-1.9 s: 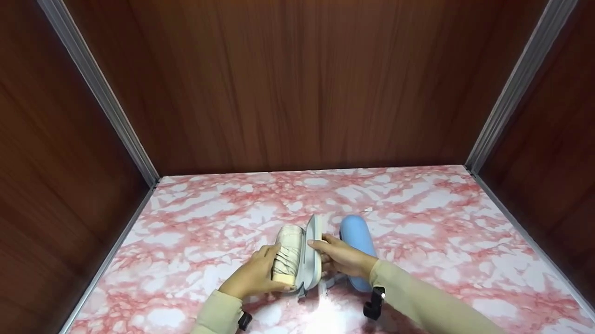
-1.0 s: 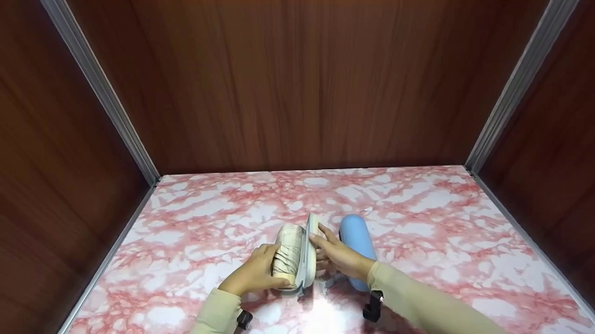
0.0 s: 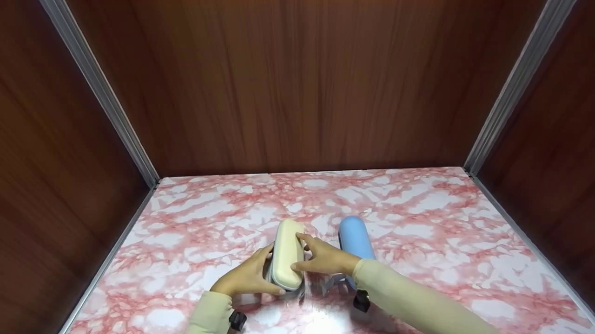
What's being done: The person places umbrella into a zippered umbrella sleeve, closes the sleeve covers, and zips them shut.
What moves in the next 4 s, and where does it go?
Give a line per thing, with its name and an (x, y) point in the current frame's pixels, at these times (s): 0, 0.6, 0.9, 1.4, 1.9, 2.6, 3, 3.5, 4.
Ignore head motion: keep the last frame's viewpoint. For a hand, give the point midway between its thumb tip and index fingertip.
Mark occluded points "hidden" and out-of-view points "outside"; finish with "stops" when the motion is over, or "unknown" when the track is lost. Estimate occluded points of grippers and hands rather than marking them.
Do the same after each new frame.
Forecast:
left hand: (287, 260) (283, 247) (285, 246) (288, 237) stops
right hand: (300, 246) (297, 249) (298, 250) (298, 250) (300, 251) (308, 232) stops

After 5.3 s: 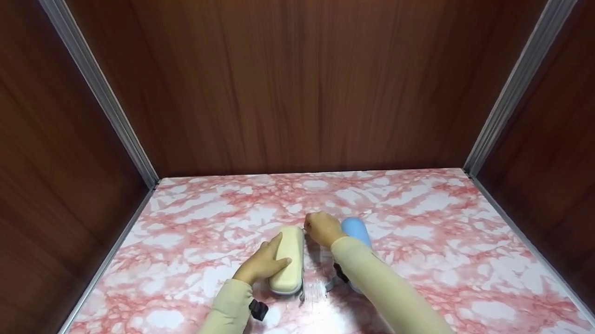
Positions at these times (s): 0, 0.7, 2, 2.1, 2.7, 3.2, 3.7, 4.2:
right hand: (312, 225) (308, 223) (302, 221) (302, 221) (300, 219) (303, 223) (305, 237) (298, 242)

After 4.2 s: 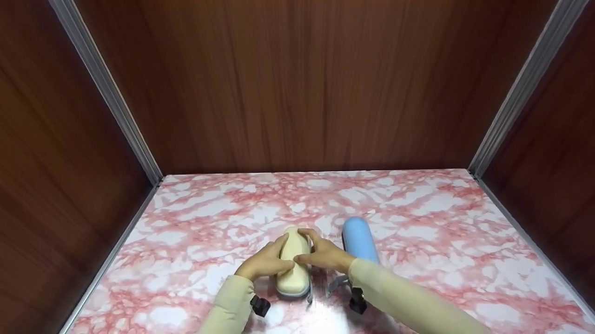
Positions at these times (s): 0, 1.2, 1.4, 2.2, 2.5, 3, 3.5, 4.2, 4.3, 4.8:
left hand: (295, 245) (305, 221) (305, 219) (308, 222) (306, 224) (301, 219) (298, 220) (292, 222) stops

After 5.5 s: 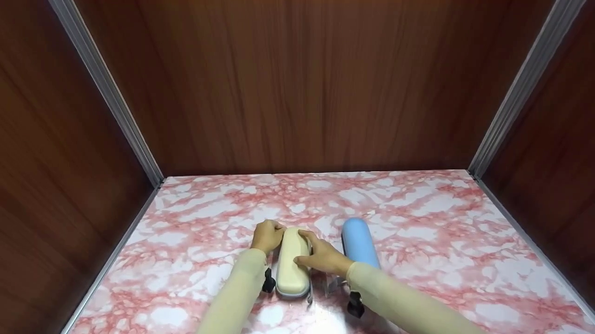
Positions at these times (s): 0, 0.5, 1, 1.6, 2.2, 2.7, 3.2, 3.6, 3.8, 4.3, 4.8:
left hand: (291, 227) (289, 228) (288, 231) (287, 233) (286, 236) (285, 238) (283, 242) (284, 244) (284, 245) (282, 250) (282, 254)

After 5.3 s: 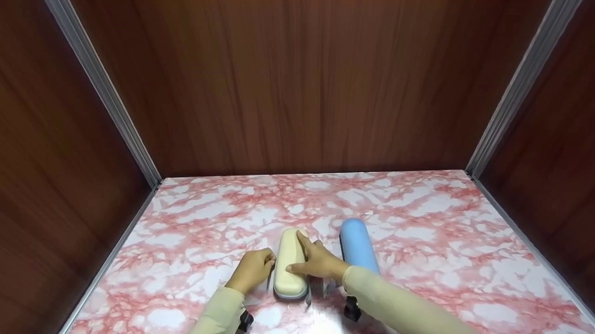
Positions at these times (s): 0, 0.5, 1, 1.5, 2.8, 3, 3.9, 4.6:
left hand: (279, 259) (276, 265) (277, 263) (279, 260) (278, 274) (277, 277) (276, 285) (278, 291)

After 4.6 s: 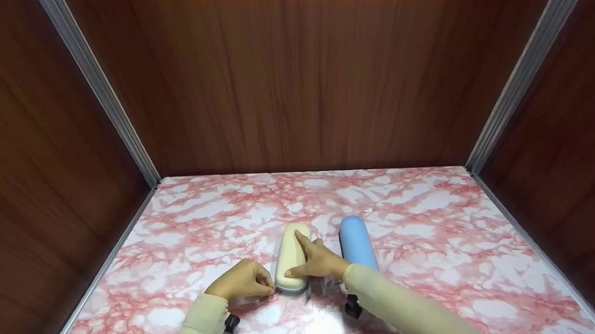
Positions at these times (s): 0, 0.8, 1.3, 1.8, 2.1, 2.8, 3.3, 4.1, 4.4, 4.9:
left hand: (277, 289) (285, 294) (280, 280) (288, 251) (293, 246) stops
right hand: (296, 247) (297, 247) (297, 248) (296, 248) (296, 247) (298, 247) (304, 254) (301, 292) (291, 290) (288, 289)

